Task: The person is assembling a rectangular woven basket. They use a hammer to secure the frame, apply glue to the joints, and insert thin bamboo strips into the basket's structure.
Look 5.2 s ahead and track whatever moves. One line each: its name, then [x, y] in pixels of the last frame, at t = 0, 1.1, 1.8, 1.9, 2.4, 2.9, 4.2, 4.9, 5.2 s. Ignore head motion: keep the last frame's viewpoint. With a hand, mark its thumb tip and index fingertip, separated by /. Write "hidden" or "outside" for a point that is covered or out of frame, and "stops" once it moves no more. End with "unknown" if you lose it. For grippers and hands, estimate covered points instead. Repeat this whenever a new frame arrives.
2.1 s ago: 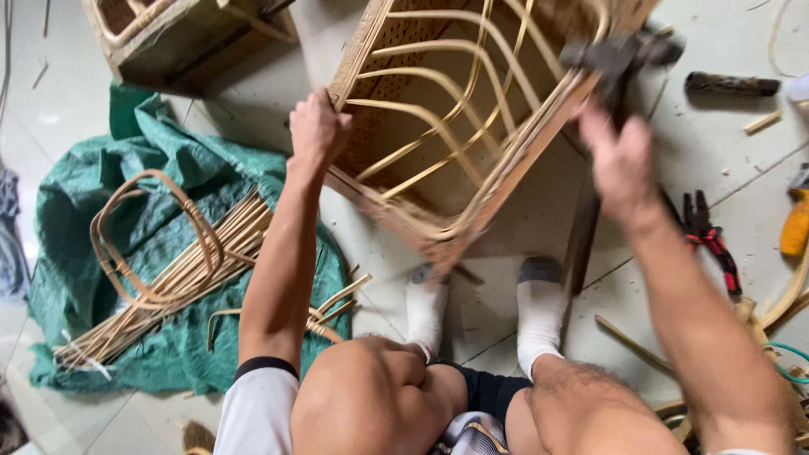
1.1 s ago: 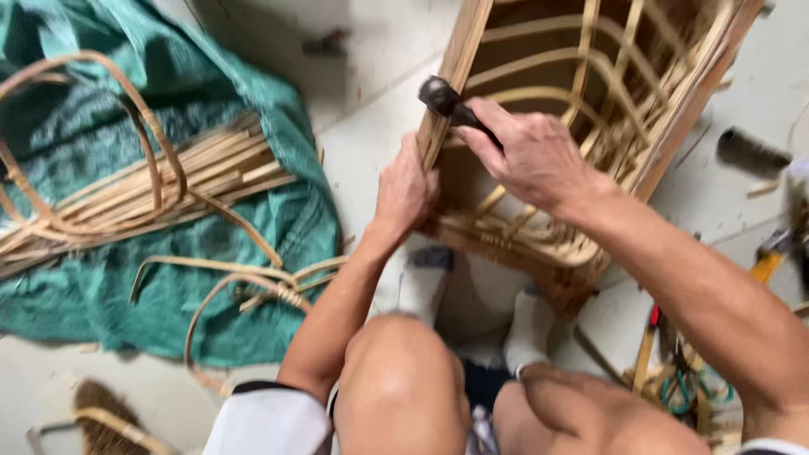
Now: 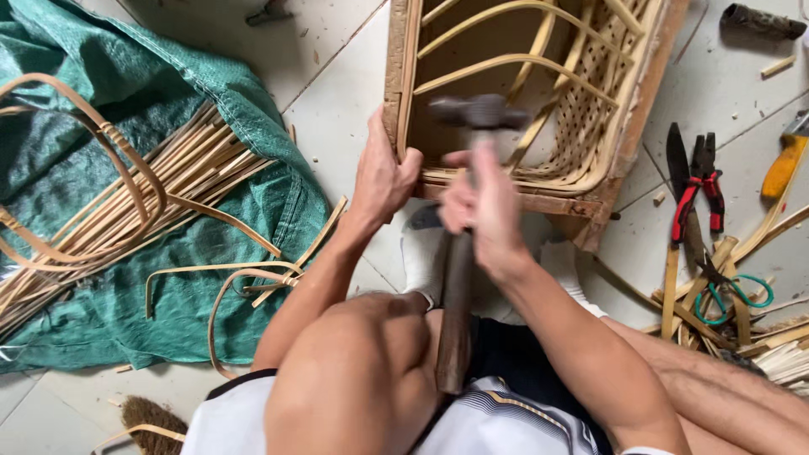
woven basket in wooden mold: [531, 63] [534, 63] [537, 33] [530, 34] [536, 54] [511, 49] [483, 22] [491, 17] [488, 26]
hammer with dark wooden handle: [468, 215] [478, 138] [449, 184] [457, 121] [469, 59] [541, 236] outside outside outside
left hand: [409, 148]/[385, 100] [442, 195]/[386, 122] [431, 214]/[376, 145] [427, 212]/[372, 148] [411, 202]/[377, 149] [416, 221]/[377, 165] [374, 97]/[367, 67] [383, 81]/[376, 54] [366, 74]/[374, 60]
right hand: [487, 145]/[451, 164] [437, 118]/[448, 108] [415, 182]/[436, 168] [429, 116]/[451, 122] [430, 58]/[453, 58] [508, 248]/[511, 209] outside outside outside

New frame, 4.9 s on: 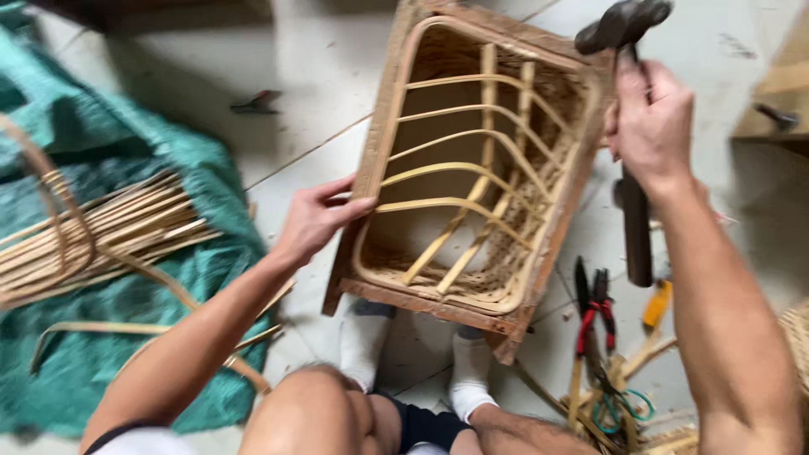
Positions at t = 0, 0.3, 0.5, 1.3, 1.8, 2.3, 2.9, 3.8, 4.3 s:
woven basket in wooden mold: [468, 171] [464, 178] [489, 174] [470, 223] [474, 230] [467, 227] [471, 230] [453, 226] [459, 231]
hammer with dark wooden handle: [632, 126] [549, 120] [435, 145] [555, 411] [537, 392] [546, 396] [521, 385] [583, 391] [570, 384]
left hand: [368, 203]/[365, 174] [355, 196]/[362, 178] [348, 249]/[353, 224] [374, 328]/[412, 319] [373, 328]/[420, 318] [373, 325]/[424, 318] [369, 329]/[415, 320] [379, 332]/[384, 300] [390, 335]/[388, 301]
right hand: [624, 62]/[615, 95] [501, 21]/[500, 55] [406, 135]/[411, 140] [545, 411]/[542, 378] [526, 388]/[523, 358] [534, 394]/[534, 363] [505, 386]/[500, 353] [534, 316]/[518, 342] [534, 324]/[516, 349]

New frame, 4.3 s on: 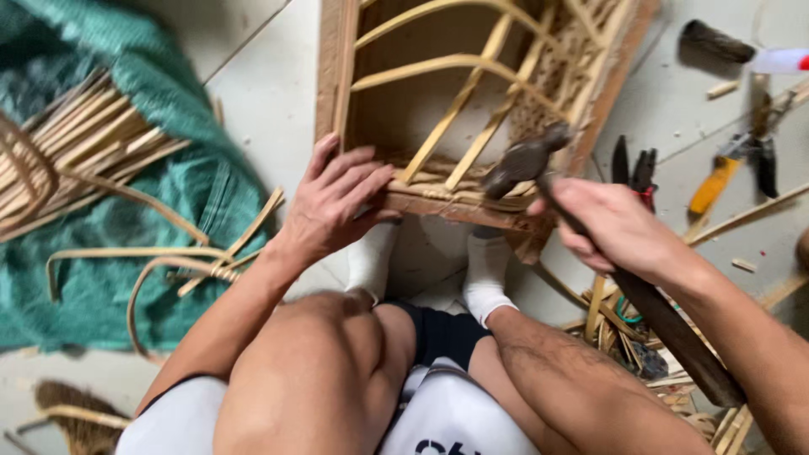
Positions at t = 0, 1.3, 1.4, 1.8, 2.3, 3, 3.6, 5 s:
woven basket in wooden mold: [468, 70] [515, 40] [511, 43] [504, 34] [479, 28] [452, 29] [458, 13] outside
hammer with dark wooden handle: [600, 246] [499, 213] [505, 200] [498, 212] [507, 217] [628, 256] [664, 262] [525, 239]
glue bottle with red nozzle: [781, 61] [781, 61] [781, 61] [781, 61] [781, 61] hidden hidden [789, 13]
left hand: [390, 209]/[384, 167] [314, 149]/[337, 125] [310, 153]/[335, 127] [310, 145]/[337, 122] [308, 153]/[292, 111] [376, 195]/[374, 166] [364, 183]/[387, 165] [331, 123]/[317, 83]
right hand: [561, 182]/[536, 215] [431, 143]/[438, 193] [449, 127]/[448, 177] [429, 139]/[433, 191] [426, 148]/[437, 194] [558, 159]/[545, 209] [648, 212]/[651, 203] [768, 5]/outside

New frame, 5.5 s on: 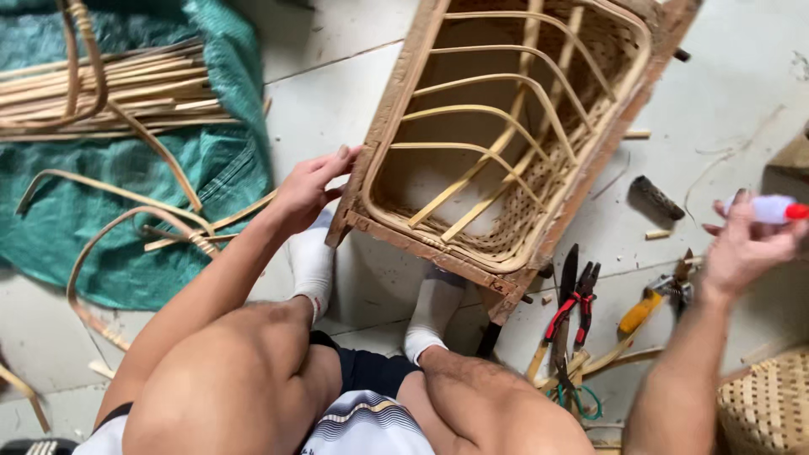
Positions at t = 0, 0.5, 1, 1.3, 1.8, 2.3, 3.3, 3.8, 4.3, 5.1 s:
woven basket in wooden mold: [506, 133] [467, 127] [465, 126] [460, 124] [460, 125] [466, 125] [468, 123] [470, 123] [475, 131] [472, 137]
glue bottle with red nozzle: [771, 210] [602, 52] [578, 15] [554, 15] [547, 16] [594, 40] [618, 63] [645, 76] [636, 151] [591, 163]
left hand: [343, 153]/[363, 153] [348, 183]/[350, 152] [348, 187]/[353, 156] [348, 187]/[353, 157] [348, 187]/[353, 158] [351, 187]/[355, 156] [348, 190]/[351, 158] [346, 193]/[350, 161] stops
right hand: [744, 204]/[779, 203] [582, 71]/[607, 35] [548, 31]/outside [534, 28]/outside [533, 26]/outside [578, 49]/[603, 15] [605, 74]/[633, 41] [630, 82]/[656, 59] [641, 145]/[628, 149] [605, 151]/[584, 167]

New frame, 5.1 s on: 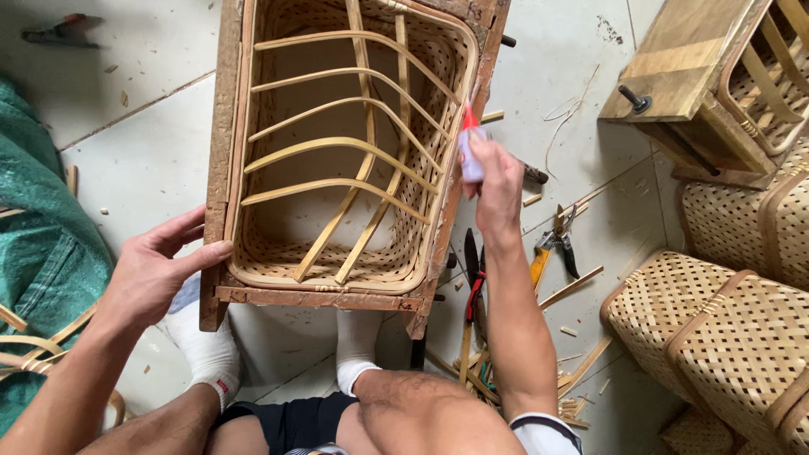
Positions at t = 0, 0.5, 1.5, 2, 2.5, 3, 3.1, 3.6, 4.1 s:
woven basket in wooden mold: [348, 145] [352, 148] [351, 148] [356, 152] [347, 154] [351, 156] [352, 157] [350, 165] [355, 166]
glue bottle with red nozzle: [471, 149] [462, 181] [453, 254] [445, 274] [435, 291] [434, 317] [447, 312] [443, 307] [425, 309]
left hand: [223, 250]/[217, 208] [225, 249]/[221, 207] [235, 243]/[229, 201] [236, 243]/[231, 200] [231, 237]/[226, 197] stops
right hand: [480, 140]/[465, 157] [468, 175]/[455, 191] [457, 248]/[447, 256] [450, 268]/[442, 280] [439, 286]/[432, 296] [427, 326]/[430, 310] [437, 327]/[453, 301] [441, 317]/[451, 291] [425, 320]/[432, 295]

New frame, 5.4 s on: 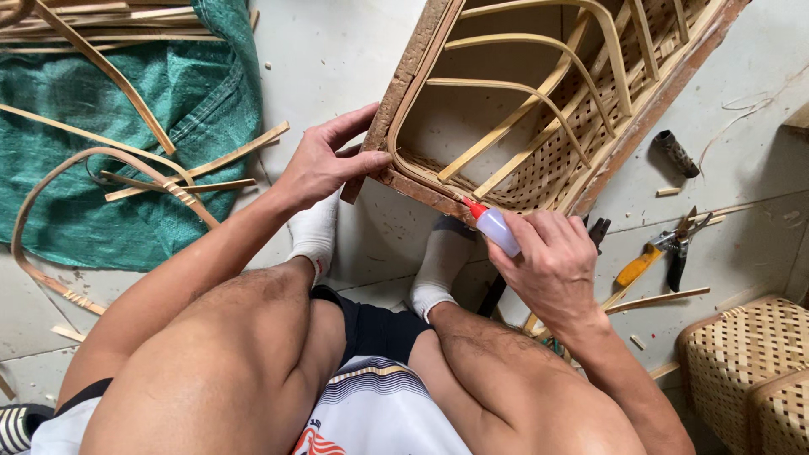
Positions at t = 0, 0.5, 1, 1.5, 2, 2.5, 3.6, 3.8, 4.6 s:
woven basket in wooden mold: [537, 76] [550, 58] [548, 57] [542, 67] [542, 64] [534, 65] [536, 62] [529, 61] [528, 48]
glue bottle with red nozzle: [496, 230] [469, 213] [461, 212] [474, 111] [438, 89] outside hidden hidden hidden
right hand: [494, 240]/[506, 215] [469, 224]/[482, 200] [459, 223]/[474, 198] [491, 112]/[478, 80] [461, 79]/[432, 56] outside unknown

